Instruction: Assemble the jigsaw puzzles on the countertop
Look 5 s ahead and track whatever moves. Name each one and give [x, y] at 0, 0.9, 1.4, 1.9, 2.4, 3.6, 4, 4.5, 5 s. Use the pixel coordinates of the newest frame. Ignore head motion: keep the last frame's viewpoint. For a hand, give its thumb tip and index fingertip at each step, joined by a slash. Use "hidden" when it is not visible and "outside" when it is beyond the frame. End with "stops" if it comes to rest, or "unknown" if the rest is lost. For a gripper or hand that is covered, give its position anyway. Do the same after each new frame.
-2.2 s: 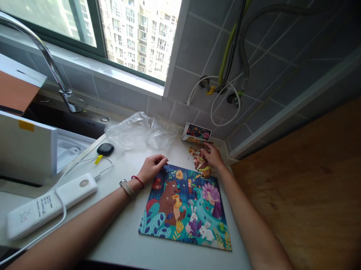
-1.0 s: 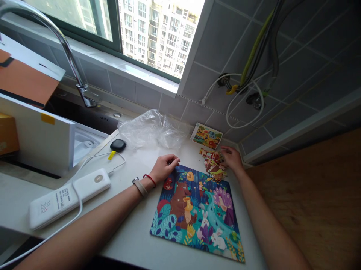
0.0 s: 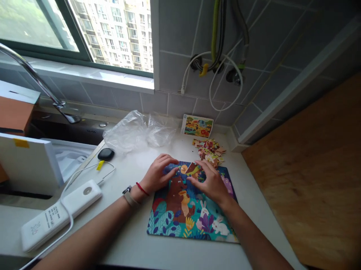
yellow and brown puzzle piece: [192, 170] [187, 176] [185, 172] [198, 172] [198, 172] hidden hidden hidden hidden
small stack of puzzle pieces: hidden hidden hidden [213, 158] [212, 159] [189, 175] [192, 179] [199, 186] [200, 190]
pale green corner puzzle piece: hidden hidden hidden hidden hidden hidden [179, 168] [177, 164] [185, 173]
left hand: [177, 168]/[179, 165] [182, 173]/[181, 173] [181, 170]/[177, 171] [180, 169]/[178, 170] [180, 170]/[178, 172] [183, 177]/[182, 172] [176, 167]/[175, 166] [174, 163]/[171, 163] [181, 173]/[180, 169]
right hand: [190, 176]/[193, 160] [191, 176]/[187, 170] [191, 176]/[188, 171] [209, 161]/[208, 157] [210, 161]/[213, 150] [192, 175]/[194, 171] [194, 175]/[196, 174] [201, 186]/[198, 177] [191, 178]/[191, 170]

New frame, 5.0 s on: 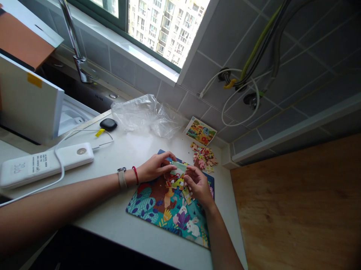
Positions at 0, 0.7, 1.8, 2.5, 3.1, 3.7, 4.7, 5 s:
pale green corner puzzle piece: [179, 168] [198, 176] [200, 180] [203, 181] [210, 179] stops
red and pink puzzle piece: hidden [178, 162] [165, 165] [161, 169] stops
left hand: [177, 167]/[175, 163] [175, 160]/[177, 158] [166, 155]/[160, 159] [174, 203]/[186, 186] [173, 200]/[184, 187] [172, 198]/[184, 186] [174, 194]/[179, 189] [191, 174]/[196, 167]
right hand: [184, 175]/[185, 168] [203, 171]/[201, 171] [204, 168]/[204, 171] [201, 185]/[202, 177] [207, 182]/[208, 177] [208, 183]/[209, 178] [221, 171]/[216, 173] [222, 171]/[217, 174]

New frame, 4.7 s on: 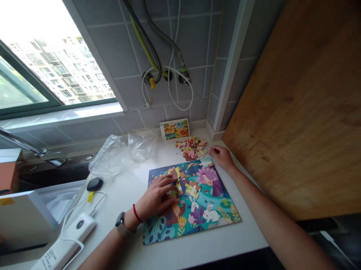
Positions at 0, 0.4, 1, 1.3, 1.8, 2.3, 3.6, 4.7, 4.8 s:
handful of colorful puzzle pieces: [189, 150] [189, 150] [187, 146] [183, 143] [181, 149] [182, 176] [183, 169] [176, 174] [176, 174]
red barn puzzle piece: hidden hidden hidden hidden hidden hidden [173, 186] [170, 179] [170, 179]
left hand: [177, 199]/[180, 192] [181, 172]/[182, 163] [186, 153]/[186, 138] [185, 146]/[181, 137] [187, 150]/[179, 145] [189, 184]/[184, 174] [176, 168]/[182, 172] unknown
right hand: [209, 149]/[209, 153] [210, 148]/[209, 153] [210, 148]/[209, 153] [210, 148]/[209, 153] [205, 149]/[203, 152] [181, 182]/[177, 167] [187, 167]/[191, 166] [188, 176]/[197, 179] [187, 180]/[196, 183]

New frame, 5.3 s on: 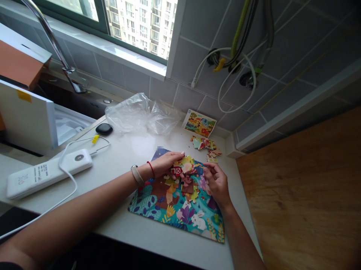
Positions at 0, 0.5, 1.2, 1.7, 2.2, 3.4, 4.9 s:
handful of colorful puzzle pieces: [184, 167] [183, 169] [181, 162] [177, 158] [179, 156] [188, 169] [186, 169]
red barn puzzle piece: [176, 171] [179, 171] [179, 166] [179, 162] [184, 174] [186, 183] [186, 183]
lime green and cream puzzle piece: [187, 166] [194, 172] [186, 187] [191, 198] stops
left hand: [189, 153]/[190, 163] [186, 160]/[190, 159] [189, 165]/[188, 157] [179, 156]/[182, 147] [188, 164]/[187, 152] [185, 171]/[182, 167] [192, 159]/[198, 152]
right hand: [202, 168]/[202, 166] [199, 170]/[199, 166] [189, 182]/[188, 174] [190, 180]/[192, 182] [190, 174]/[190, 171] [217, 161]/[217, 159] [218, 161]/[214, 160]

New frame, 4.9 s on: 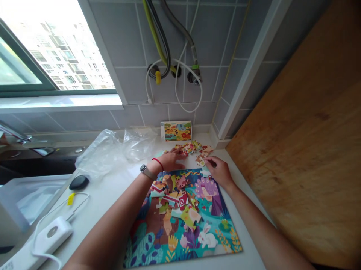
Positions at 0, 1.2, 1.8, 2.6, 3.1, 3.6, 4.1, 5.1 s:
left hand: [182, 169]/[186, 158] [179, 156]/[183, 147] [186, 158]/[186, 148] [190, 165]/[191, 151] [189, 161]/[188, 150] unknown
right hand: [206, 160]/[203, 160] [204, 161]/[202, 162] [204, 161]/[202, 162] [204, 162]/[201, 163] [204, 162]/[202, 162] [203, 163]/[200, 159] [206, 158]/[204, 153] [200, 151]/[197, 145]

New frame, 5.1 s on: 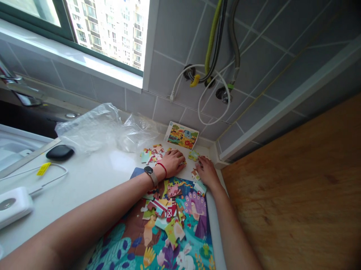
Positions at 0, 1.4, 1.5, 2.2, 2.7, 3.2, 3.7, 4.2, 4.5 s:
red barn puzzle piece: [169, 211] [169, 211] [169, 211] hidden hidden [155, 195] hidden hidden hidden
lime green and cream puzzle piece: [175, 231] [175, 231] [175, 231] [175, 231] [173, 230] [177, 218] [176, 207] [177, 200] [180, 197]
left hand: [186, 165]/[185, 163] [185, 168]/[184, 164] [186, 170]/[184, 165] [164, 243]/[183, 216] [165, 232]/[170, 211] [166, 205]/[165, 190] [165, 209]/[169, 192] [168, 217]/[169, 196] [162, 197]/[168, 192]
right hand: [197, 164]/[196, 156] [200, 184]/[200, 178] [195, 193]/[196, 181] [197, 194]/[196, 181] [176, 226]/[177, 207] [174, 230]/[170, 204] [178, 202]/[177, 194] [180, 196]/[180, 187] [182, 195]/[183, 189]

